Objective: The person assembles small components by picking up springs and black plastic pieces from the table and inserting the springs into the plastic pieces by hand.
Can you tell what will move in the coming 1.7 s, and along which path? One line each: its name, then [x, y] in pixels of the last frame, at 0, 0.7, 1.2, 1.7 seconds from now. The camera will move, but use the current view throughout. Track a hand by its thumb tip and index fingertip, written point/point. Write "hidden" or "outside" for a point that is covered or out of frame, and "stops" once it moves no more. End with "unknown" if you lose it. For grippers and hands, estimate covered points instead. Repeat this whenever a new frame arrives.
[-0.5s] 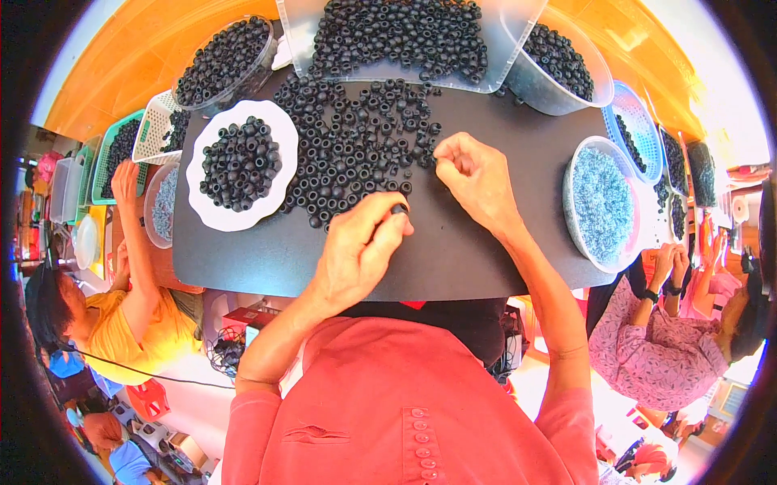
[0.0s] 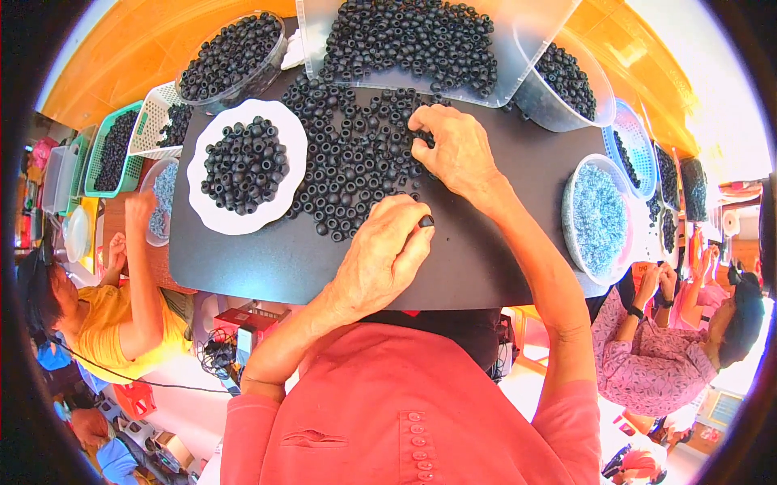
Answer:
small black plastic piece: [426, 222] [438, 172] [428, 178] [431, 185]
left hand: [425, 236]/[424, 216] [428, 185]/[436, 157] [422, 189]/[425, 170] [422, 193]/[430, 175]
right hand: [420, 141]/[419, 126] [443, 173]/[445, 162] [440, 181]/[435, 170] [443, 189]/[442, 182]

